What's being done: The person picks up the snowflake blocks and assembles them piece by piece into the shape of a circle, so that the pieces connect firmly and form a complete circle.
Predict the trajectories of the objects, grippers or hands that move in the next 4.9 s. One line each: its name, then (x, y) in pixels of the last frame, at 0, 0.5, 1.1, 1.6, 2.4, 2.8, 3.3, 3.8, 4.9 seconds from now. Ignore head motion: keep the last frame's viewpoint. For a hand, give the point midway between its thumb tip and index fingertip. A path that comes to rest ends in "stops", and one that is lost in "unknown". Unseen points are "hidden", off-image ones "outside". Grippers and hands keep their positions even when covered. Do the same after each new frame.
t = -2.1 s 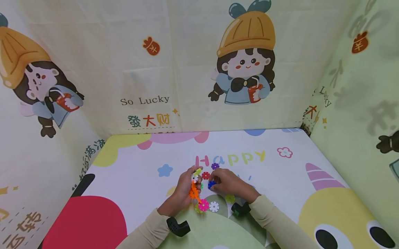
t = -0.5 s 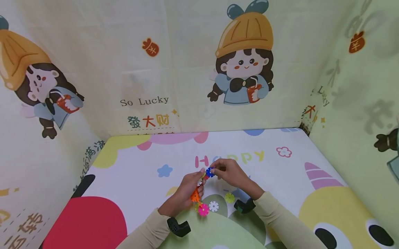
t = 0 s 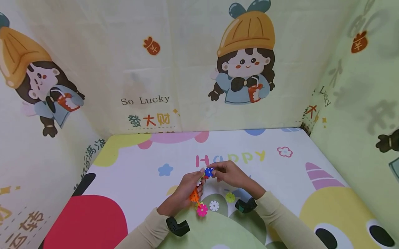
blue snowflake block: (209, 172) (208, 172) (207, 174) (204, 171) (202, 169) (202, 171) (198, 171) (198, 170) (204, 177)
yellow-green snowflake block: (230, 197) (230, 197) (230, 197) (230, 197) (230, 197) (230, 197) (229, 197) (230, 192) (220, 178)
left hand: (204, 176) (205, 176) (205, 176) (201, 173) (198, 172) (200, 171) (196, 168) (197, 169) (203, 176)
right hand: (209, 172) (209, 171) (209, 173) (221, 184) (228, 193) (228, 197) (229, 200) (228, 195) (221, 179)

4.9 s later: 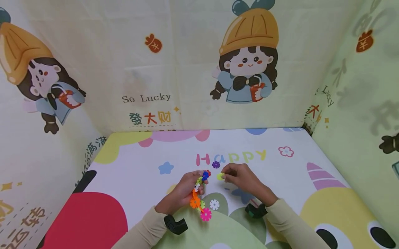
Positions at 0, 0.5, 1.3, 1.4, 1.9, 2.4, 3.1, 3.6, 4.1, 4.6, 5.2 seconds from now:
blue snowflake block: (205, 176) (209, 179) (206, 180) (205, 181) (205, 178) (197, 174) (193, 173) (194, 173) (194, 177) (194, 179) (196, 182)
yellow-green snowflake block: (221, 177) (216, 176) (211, 177) (209, 178) (211, 175) (204, 171) (198, 168) (199, 169) (199, 171) (200, 172) (203, 176)
white snowflake block: (214, 204) (214, 204) (214, 204) (214, 204) (214, 204) (214, 204) (214, 204) (215, 203) (216, 195) (220, 184) (217, 173)
left hand: (204, 175) (208, 177) (206, 179) (206, 179) (207, 174) (198, 170) (195, 168) (196, 168) (198, 170) (200, 170) (205, 174)
right hand: (222, 179) (218, 177) (213, 181) (211, 182) (213, 179) (218, 181) (214, 203) (213, 208) (215, 198) (218, 185) (215, 175)

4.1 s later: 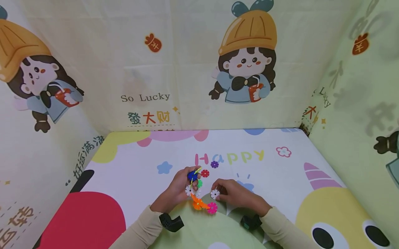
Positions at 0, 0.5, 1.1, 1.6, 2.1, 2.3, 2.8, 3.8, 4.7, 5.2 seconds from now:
yellow-green snowflake block: (198, 171) (199, 171) (202, 175) (203, 176) (200, 175) (200, 176) (201, 178) (202, 178) (199, 173) (195, 172)
white snowflake block: (215, 194) (219, 183) (216, 172) (210, 170) (207, 169) (207, 171) (207, 173) (209, 171) (205, 168) (196, 163)
left hand: (197, 169) (199, 169) (204, 174) (205, 174) (204, 173) (204, 174) (205, 174) (208, 173) (203, 168) (194, 166)
right hand: (214, 198) (217, 185) (213, 174) (211, 171) (208, 170) (208, 171) (208, 172) (209, 171) (206, 168) (207, 173)

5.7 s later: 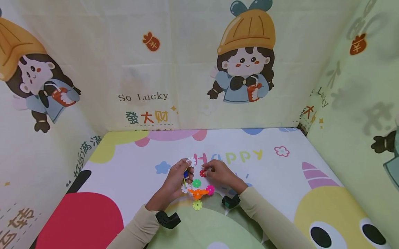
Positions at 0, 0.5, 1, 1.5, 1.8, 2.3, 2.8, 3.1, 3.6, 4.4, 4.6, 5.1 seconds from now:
chain of colorful snowflake blocks: (193, 193) (194, 195) (194, 199) (194, 199) (194, 200) (194, 203) (196, 203) (196, 203) (197, 205) (197, 203) (198, 201) (195, 201)
blue snowflake block: (186, 175) (186, 176) (188, 178) (188, 179) (188, 180) (190, 183) (190, 182) (191, 183) (190, 186) (193, 186) (193, 187) (188, 187)
yellow-green snowflake block: (191, 171) (187, 170) (190, 171) (190, 171) (190, 172) (192, 176) (192, 175) (193, 176) (193, 179) (194, 179) (194, 179) (190, 180)
white snowflake block: (191, 161) (192, 163) (195, 165) (194, 166) (195, 168) (196, 170) (197, 169) (198, 171) (197, 174) (198, 173) (198, 174) (192, 173)
red snowflake block: (203, 173) (203, 173) (204, 173) (206, 171) (206, 173) (206, 164) (204, 166) (203, 168) (202, 171) (203, 169) (202, 169) (197, 168)
left hand: (191, 164) (191, 165) (193, 164) (193, 165) (193, 166) (195, 167) (196, 167) (196, 167) (197, 171) (200, 170) (201, 170) (196, 168)
right hand: (203, 172) (202, 175) (203, 175) (205, 176) (206, 175) (208, 166) (206, 167) (206, 170) (204, 174) (208, 171) (211, 167) (214, 165)

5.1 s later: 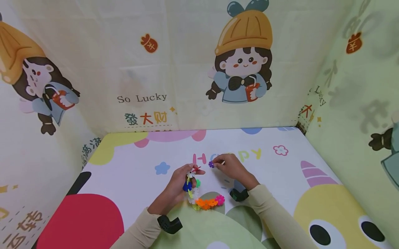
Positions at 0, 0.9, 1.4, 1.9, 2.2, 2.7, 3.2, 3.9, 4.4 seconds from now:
chain of colorful snowflake blocks: (195, 201) (200, 200) stops
blue snowflake block: (188, 187) (190, 191) stops
yellow-green snowflake block: (189, 180) (190, 184) (191, 185) (192, 186) (193, 186) (192, 187) (192, 187) (194, 188) (190, 187)
white snowflake block: (191, 174) (190, 178) hidden hidden hidden hidden hidden hidden (188, 182)
purple snowflake block: (212, 164) (212, 164) (212, 165) (215, 166) (211, 161) (206, 163) (203, 167) (202, 168) (198, 167)
left hand: (195, 168) (197, 169) (199, 172) (201, 174) (202, 174) (202, 174) (202, 174) (204, 174) (198, 172)
right hand: (214, 165) (212, 164) (212, 167) (216, 165) (213, 161) (207, 163) (204, 167) stops

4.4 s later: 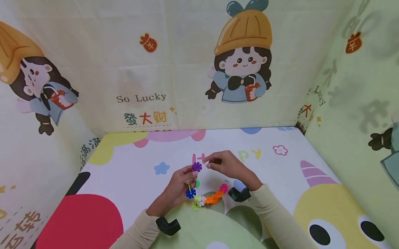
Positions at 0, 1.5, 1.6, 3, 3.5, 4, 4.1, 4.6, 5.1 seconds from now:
chain of colorful snowflake blocks: (200, 201) (196, 202) (195, 201) (196, 201) (198, 205) (198, 207) stops
blue snowflake block: (191, 194) (184, 195) (184, 195) (185, 196) (187, 199) (187, 201) stops
yellow-green snowflake block: (190, 187) (182, 189) (181, 189) (183, 190) (185, 193) stops
purple snowflake block: (197, 167) (186, 169) (186, 170) (187, 170) (189, 171) (191, 172) (191, 173) stops
green snowflake block: (198, 183) (195, 183) (194, 183) (198, 177) (200, 168) (201, 166) (200, 166) (198, 170) (196, 172)
left hand: (197, 172) (183, 170) (184, 170) (185, 170) (188, 169) (190, 170) (190, 170) (191, 171) (190, 175)
right hand: (205, 166) (194, 184) (194, 185) (197, 180) (201, 171) (202, 168) (202, 169) (200, 174) (197, 176)

